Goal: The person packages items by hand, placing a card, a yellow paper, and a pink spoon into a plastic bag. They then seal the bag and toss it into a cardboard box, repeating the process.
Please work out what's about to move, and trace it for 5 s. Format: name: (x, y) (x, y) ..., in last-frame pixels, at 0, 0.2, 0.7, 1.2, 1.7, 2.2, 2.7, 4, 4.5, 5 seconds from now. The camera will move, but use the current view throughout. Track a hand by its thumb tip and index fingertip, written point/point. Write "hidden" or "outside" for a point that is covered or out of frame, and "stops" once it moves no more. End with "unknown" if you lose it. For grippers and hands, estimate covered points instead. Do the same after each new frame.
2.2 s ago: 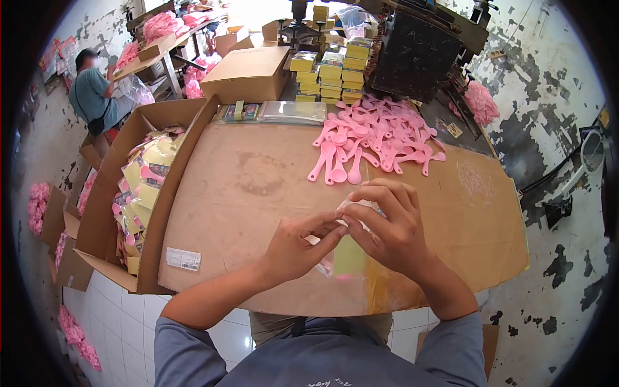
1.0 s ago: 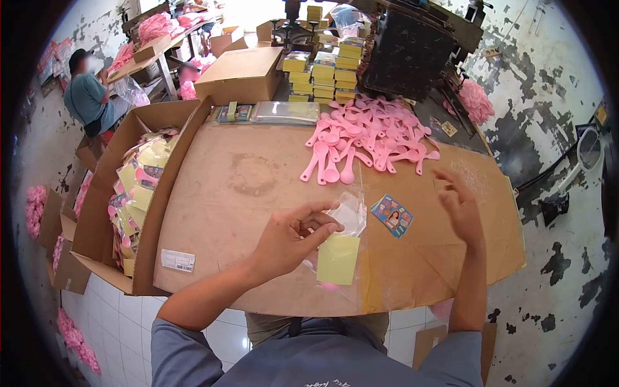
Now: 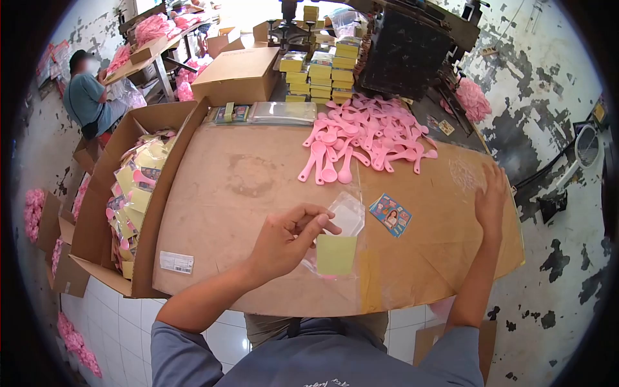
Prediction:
clear bag with yellow card and pink spoon: (336, 250) (338, 248) (339, 244) (344, 238) (343, 242) (343, 248) (342, 247) hidden hidden hidden
clear plastic bag: hidden hidden hidden hidden hidden hidden hidden (333, 233) (331, 234) (313, 227)
blue printed card with yellow back: (391, 215) (391, 215) (391, 215) (391, 215) (391, 215) (391, 215) (391, 215) (391, 213) (403, 193) (358, 230)
left hand: (323, 218)/(331, 217) (322, 216)/(330, 220) (314, 207)/(326, 214) (329, 220)/(336, 212) (325, 224)/(332, 215) (321, 231)/(333, 223) (324, 231)/(330, 223) (317, 212)/(312, 198) (325, 220)/(322, 214) (304, 201)/(310, 194)
right hand: (479, 186)/(486, 163) (407, 213)/(407, 188) (349, 238)/(341, 223) (356, 231)/(348, 217) (361, 218)/(354, 214) (368, 221)/(360, 222) (360, 228)/(356, 223) (402, 216)/(406, 202) (404, 204)/(403, 195) (365, 234)/(357, 225)

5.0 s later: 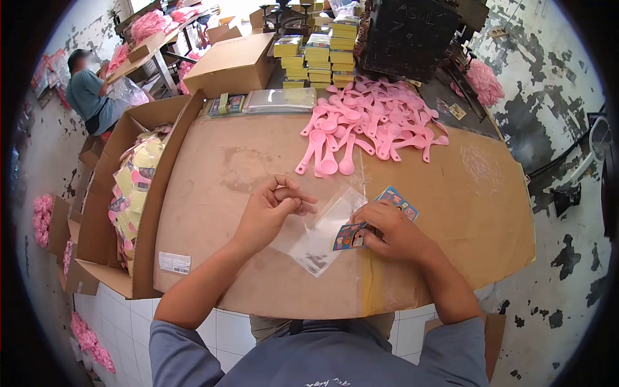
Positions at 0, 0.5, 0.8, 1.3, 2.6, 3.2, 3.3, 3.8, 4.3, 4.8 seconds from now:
clear plastic bag: (308, 227) (319, 237) (316, 243) (317, 244) (318, 244) (311, 262) (313, 252) (314, 240) (314, 251) (314, 256)
blue printed card with yellow back: (354, 235) (361, 202) (345, 228) (306, 250) (303, 257) (289, 283) (287, 274) (292, 263) (296, 273) (300, 272)
pink plastic spoon: (348, 157) (348, 157) (348, 157) (348, 157) (346, 221) (312, 266) (318, 253) hidden hidden hidden
left hand: (299, 198)/(306, 190) (320, 217)/(324, 219) (327, 227)/(328, 226) (321, 222)/(326, 219) (322, 225)/(329, 218) (317, 234)/(335, 231) (316, 229)/(332, 216) (316, 230)/(317, 200) (318, 225)/(326, 208) (319, 231)/(323, 210)
right hand: (367, 233)/(359, 223) (373, 206)/(375, 182) (364, 218)/(356, 203) (349, 196)/(341, 187) (358, 214)/(348, 207) (327, 243)/(312, 238) (333, 234)/(321, 231) (328, 213)/(328, 203) (329, 209)/(328, 194) (329, 219)/(327, 208)

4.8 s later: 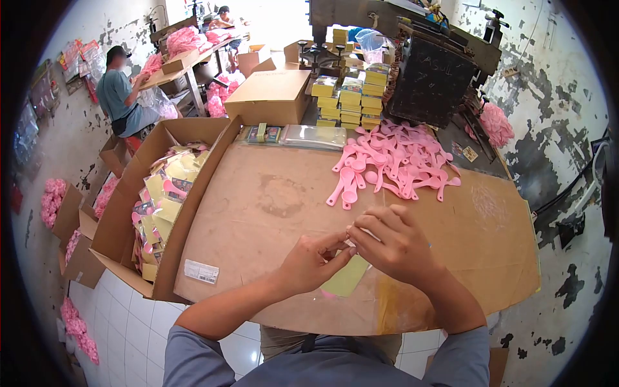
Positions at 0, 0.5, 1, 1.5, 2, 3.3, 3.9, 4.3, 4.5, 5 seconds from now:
clear plastic bag: (346, 271) (345, 274) (344, 278) (344, 278) (351, 268) (352, 261) (348, 261) (351, 259) (352, 259) (357, 256)
blue printed card with yellow back: (345, 276) (343, 278) (343, 284) (343, 284) (347, 275) (352, 264) (349, 264) (351, 266) (352, 266) (357, 257)
left hand: (350, 252)/(354, 235) (351, 255)/(357, 237) (351, 261)/(355, 248) (353, 264)/(353, 253) (348, 253)/(356, 235) (343, 237)/(347, 215) (335, 229)/(342, 224) (331, 222)/(339, 224) (326, 221)/(335, 227) (335, 226)/(346, 222)
right hand: (361, 242)/(361, 232) (359, 233)/(359, 226) (353, 245)/(355, 236) (363, 255)/(354, 238) (412, 216)/(413, 208) (495, 211)/(503, 186) (358, 265)/(356, 234) (361, 268)/(362, 222) (362, 265)/(360, 223) (367, 257)/(361, 243)

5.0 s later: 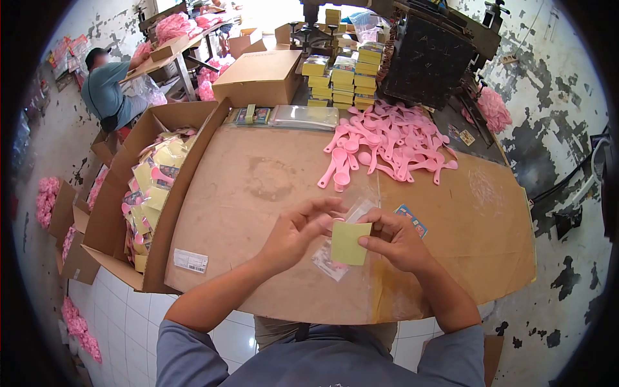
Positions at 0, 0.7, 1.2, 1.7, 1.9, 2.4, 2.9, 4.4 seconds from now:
blue printed card with yellow back: (350, 243) (355, 247) (355, 248) (353, 237) (353, 230) hidden hidden hidden
blue printed card with yellow back: (410, 222) (410, 222) (410, 222) (410, 222) (409, 222) (407, 223) (407, 214) (365, 223)
left hand: (325, 210)/(338, 205) (334, 228)/(343, 218) (336, 227)/(344, 220) (336, 222)/(340, 205) (335, 229)/(340, 214) (321, 207)/(322, 196) (350, 219)/(346, 211) (353, 226)/(355, 226)
right hand: (361, 243)/(354, 228) (374, 227)/(367, 222) (374, 230)/(366, 225) (367, 243)/(360, 223) (376, 232)/(369, 212) (412, 230)/(416, 213) (411, 219)/(412, 211) (380, 224)/(379, 215)

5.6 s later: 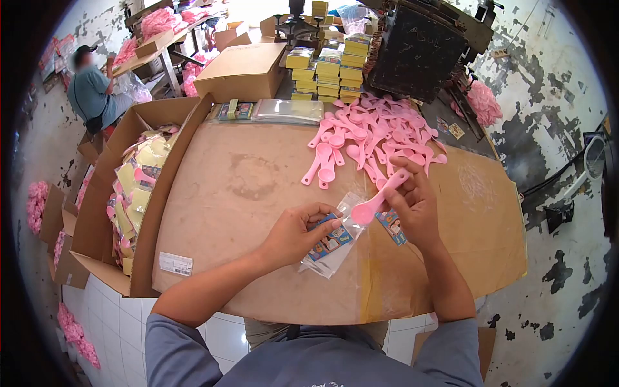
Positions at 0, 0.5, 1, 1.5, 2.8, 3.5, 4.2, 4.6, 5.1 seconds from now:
clear plastic bag: (331, 236) (331, 241) (338, 244) (340, 250) (337, 269) (335, 264) (337, 250) (343, 236) (341, 238)
blue printed card with yellow back: (328, 238) (330, 247) (336, 253) (339, 258) (336, 276) (332, 270) (334, 256) (342, 241) (341, 239)
pink plastic spoon: (378, 198) (331, 237) (339, 253) hidden (323, 293) (326, 283) (328, 274) (333, 273) (340, 272)
left hand: (337, 223)/(341, 218) (338, 219)/(346, 218) (339, 230)/(350, 209) (340, 236)/(347, 209) (345, 246)/(358, 223) (342, 251)/(350, 223) (337, 231)/(344, 207) (336, 217)/(342, 206) (333, 216)/(340, 210)
right hand: (385, 190)/(388, 161) (364, 214)/(349, 189) (366, 232)/(364, 227) (373, 213)/(372, 203) (362, 223)/(359, 217) (361, 228)/(360, 223) (477, 181)/(475, 180) (492, 193)/(496, 169) (357, 230)/(351, 212)

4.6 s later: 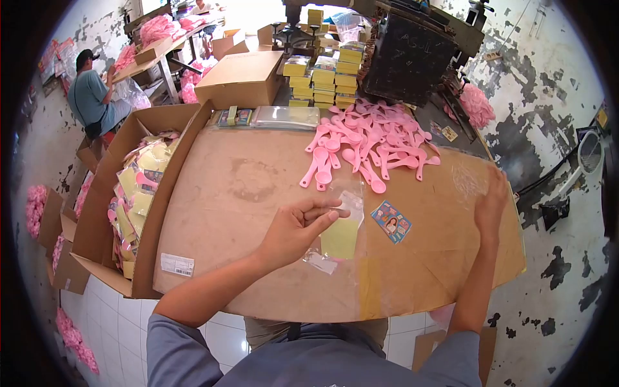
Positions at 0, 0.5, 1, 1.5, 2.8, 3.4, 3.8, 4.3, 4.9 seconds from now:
clear plastic bag: (340, 232) (339, 234) (345, 243) (348, 237) (353, 237) (351, 236) (327, 204) hidden hidden
blue printed card with yellow back: (339, 238) (339, 236) (344, 243) (348, 237) (353, 237) (351, 236) (327, 203) hidden hidden
pink plastic spoon: (332, 269) (338, 268) (344, 267) hidden (354, 260) (352, 263) (337, 235) hidden hidden
left hand: (333, 215)/(339, 205) (330, 214)/(336, 208) (334, 222)/(342, 215) (331, 222)/(337, 206) (340, 232)/(337, 234) (338, 225)/(329, 214) (299, 187)/(296, 172) (263, 166)/(275, 166) (324, 224)/(321, 221)
right hand: (484, 190)/(487, 167) (353, 227)/(347, 211) (363, 224)/(358, 218) (372, 218)/(362, 215) (370, 219)/(365, 213) (367, 219)/(363, 202) (375, 215)/(371, 199) (397, 223)/(402, 206) (398, 217)/(398, 209)

